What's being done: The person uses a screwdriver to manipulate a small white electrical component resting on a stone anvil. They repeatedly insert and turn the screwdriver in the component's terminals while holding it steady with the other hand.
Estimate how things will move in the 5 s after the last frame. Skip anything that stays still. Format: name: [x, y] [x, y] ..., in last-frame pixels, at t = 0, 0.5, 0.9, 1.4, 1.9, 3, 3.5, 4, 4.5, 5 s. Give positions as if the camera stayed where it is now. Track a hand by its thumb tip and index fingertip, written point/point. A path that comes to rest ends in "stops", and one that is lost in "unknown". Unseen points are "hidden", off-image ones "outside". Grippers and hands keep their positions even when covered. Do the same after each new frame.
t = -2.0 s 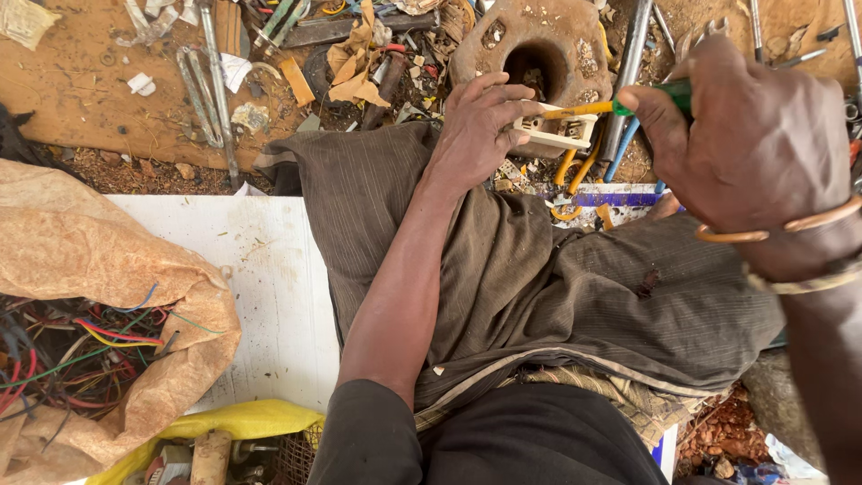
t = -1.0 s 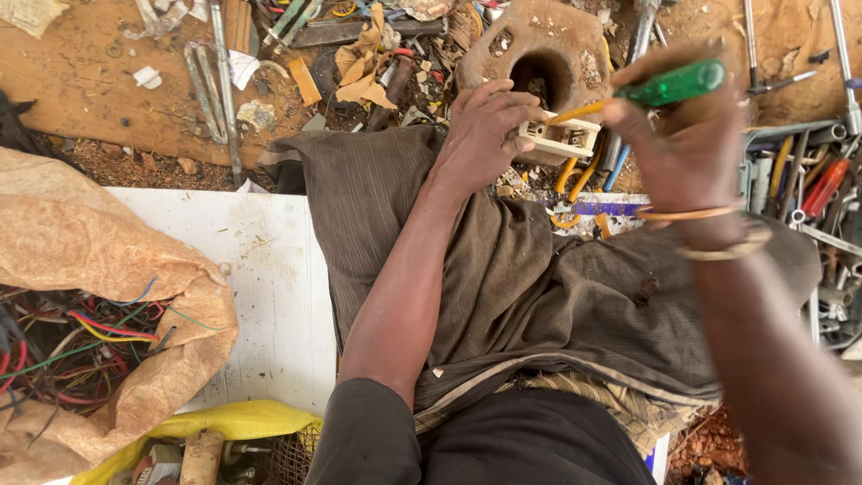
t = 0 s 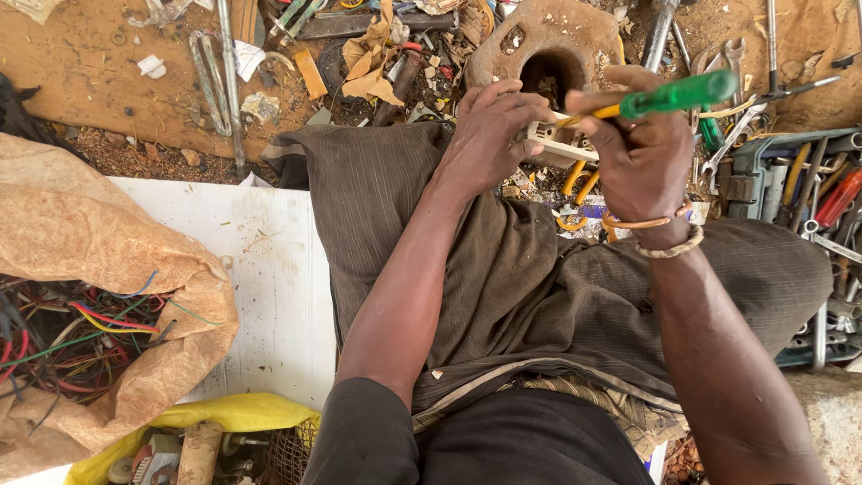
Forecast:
green-handled screwdriver with yellow shaft: [625, 108] [628, 113] [569, 125] [567, 115] [579, 110] [644, 229] [642, 242] [653, 261] [635, 252] [631, 249]
white ceramic electrical fuse block: [562, 140] [562, 140] [540, 129] [539, 128] [543, 122] [568, 130] stops
left hand: [538, 152]/[550, 120] [539, 151]/[552, 117] [535, 149]/[534, 90] [534, 141]/[530, 81] [529, 133]/[541, 86] [530, 144]/[538, 84] [477, 136]/[487, 105] [436, 127]/[444, 100] [437, 113]/[436, 110] [418, 63]/[396, 24]
right hand: [580, 111]/[601, 87] [576, 111]/[591, 106] [564, 124]/[566, 125] [549, 126]/[574, 137] [564, 119]/[572, 133] [620, 212]/[615, 221] [636, 219]/[620, 227] [650, 244]/[630, 248] [628, 238]/[612, 243] [621, 233]/[606, 238]

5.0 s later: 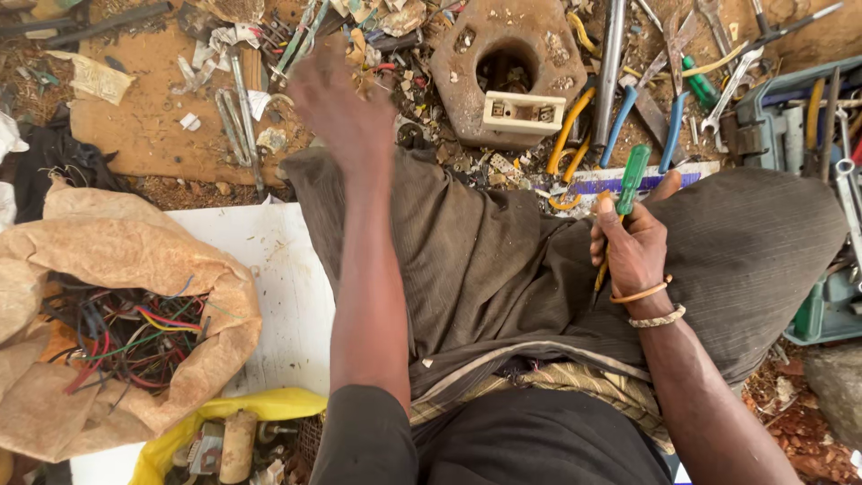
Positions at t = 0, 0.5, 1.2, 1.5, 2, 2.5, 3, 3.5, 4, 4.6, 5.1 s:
green-handled screwdriver with yellow shaft: [621, 218] [623, 216] [616, 210] [619, 212] [639, 119] [602, 81] [588, 78] [557, 60] [572, 74] [570, 86] [601, 88]
white ceramic electrical fuse block: [523, 113] [526, 106] [500, 112] [506, 109] [521, 118] [532, 126] stops
left hand: [385, 79]/[360, 51] [527, 123]/[506, 92] [472, 77]/[470, 103] [486, 78]/[463, 65] [532, 152]/[540, 103] [528, 148]/[558, 126] [540, 154]/[546, 97] [531, 157]/[542, 112] [537, 154]/[546, 107] stops
right hand: [606, 203]/[595, 212] [615, 205]/[600, 213] [614, 203]/[602, 211] [617, 201]/[602, 208] [649, 101]/[684, 75] [598, 79]/[678, 24] [694, 35]/[652, 72] [641, 29]/[608, 94] [573, 48]/[612, 41] [577, 115]/[593, 95] [562, 90]/[582, 78]

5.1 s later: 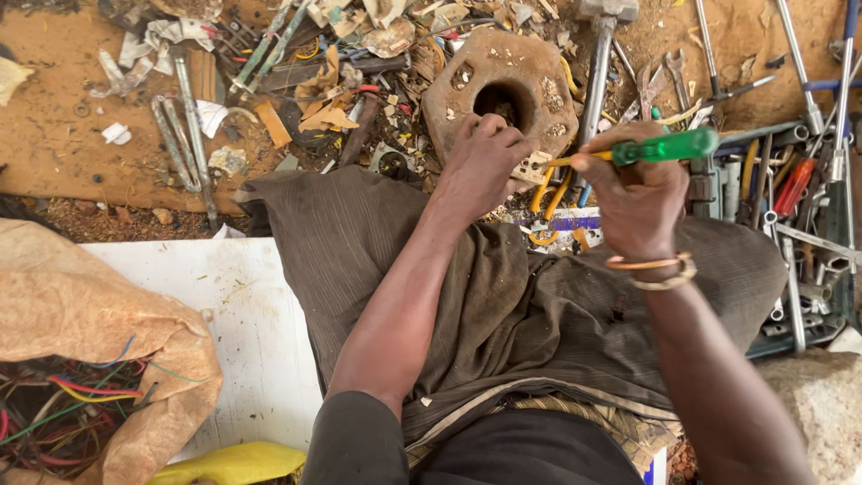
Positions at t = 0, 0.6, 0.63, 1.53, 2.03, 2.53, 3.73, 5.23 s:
green-handled screwdriver with yellow shaft: [614, 155] [676, 173] [664, 176] [627, 183] [531, 189] [464, 175] [442, 163] [620, 271]
white ceramic electrical fuse block: [528, 167] [515, 148] [510, 142] [500, 142] [485, 137] stops
left hand: [521, 189]/[534, 145] [518, 181]/[519, 126] [515, 177]/[513, 121] [488, 164]/[501, 117] [556, 179]/[551, 159] [479, 127]/[491, 127] [457, 110]/[465, 90] [329, 250]/[333, 239]
right hand: [575, 151]/[595, 142] [666, 134]/[652, 161] [645, 140]/[632, 164] [645, 168]/[612, 164] [611, 176]/[567, 167] [542, 153]/[543, 147] [411, 404]/[402, 381] [614, 278]/[612, 265]

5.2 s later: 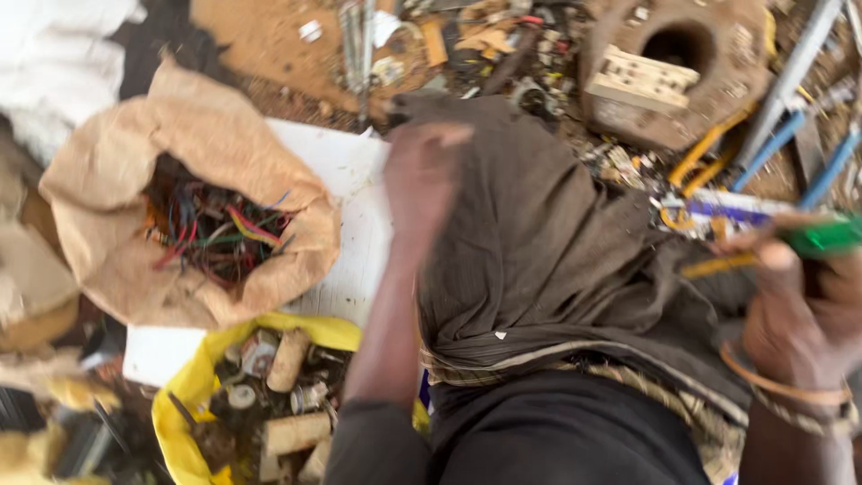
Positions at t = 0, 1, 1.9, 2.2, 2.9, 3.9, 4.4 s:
green-handled screwdriver with yellow shaft: [774, 251] [829, 262] [788, 102] [774, 94] [768, 96] [749, 92] [726, 94]
white ceramic electrical fuse block: [644, 79] [644, 79] [676, 122] [674, 124] [676, 124] [675, 135] [686, 117]
left hand: [458, 168]/[465, 158] [382, 274]/[376, 253] [648, 151]/[691, 96] [646, 151]/[681, 110] [644, 152]/[673, 117] [641, 143]/[678, 124] [650, 143]/[682, 85]
right hand: [764, 256]/[766, 244] [818, 265]/[846, 238] [850, 105]/outside [819, 108]/outside [819, 110]/outside outside/[830, 109] outside/[808, 114]

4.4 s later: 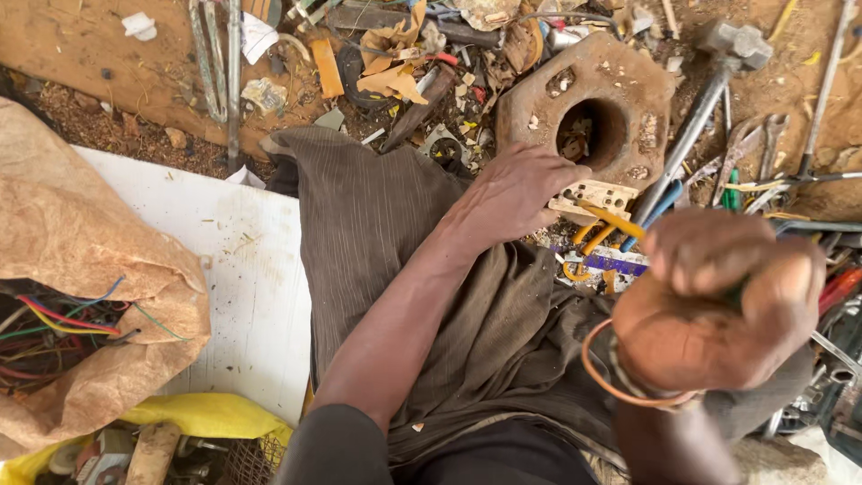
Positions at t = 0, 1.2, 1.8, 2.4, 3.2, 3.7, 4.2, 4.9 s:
green-handled screwdriver with yellow shaft: [649, 238] [632, 228] [682, 234] [712, 246] [686, 248] [700, 234] [665, 248] [680, 228]
left hand: [558, 211]/[590, 159] [561, 224]/[592, 187] [558, 210]/[595, 182] [561, 208]/[595, 181] [559, 197]/[578, 196] [583, 221]/[595, 183] [564, 226]/[588, 189] [568, 203]/[597, 147]
right hand: [788, 295]/[720, 282] [804, 313]/[700, 295] [732, 267]/[743, 243] [742, 278]/[751, 249] [733, 304]/[700, 244] [704, 259]/[714, 242] [693, 288]/[680, 248] [715, 262]/[689, 218]

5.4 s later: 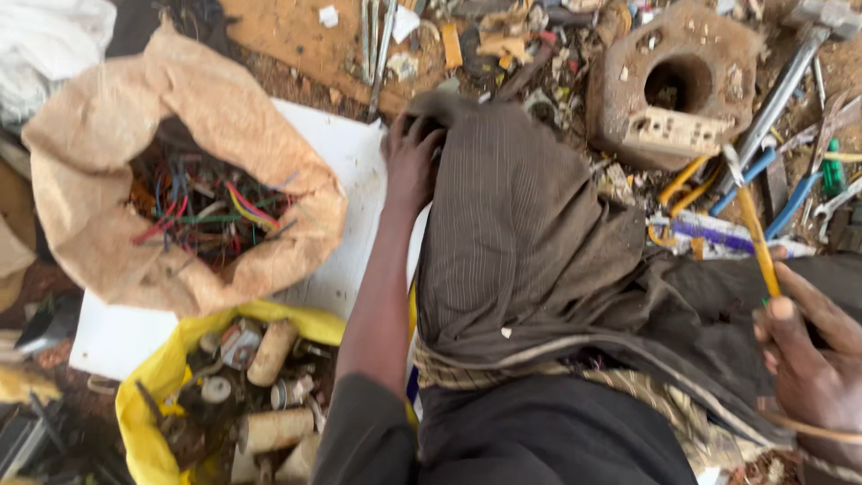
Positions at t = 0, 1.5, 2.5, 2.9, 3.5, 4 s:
green-handled screwdriver with yellow shaft: [768, 276] [704, 260] [747, 285] [741, 245] [732, 243] [774, 248]
white ceramic electrical fuse block: [677, 132] [677, 132] [657, 156] [648, 144] [651, 140] [655, 137]
left hand: [440, 142]/[446, 114] [597, 153]/[621, 96] [625, 167]/[648, 135] [619, 172]/[645, 129] [622, 173]/[644, 127] [629, 181]/[658, 117]
right hand: [782, 309]/[785, 274] [707, 288]/[712, 265] [741, 312]/[759, 287] [743, 275]/[751, 253] [734, 267]/[731, 249] [766, 262]/[781, 241]

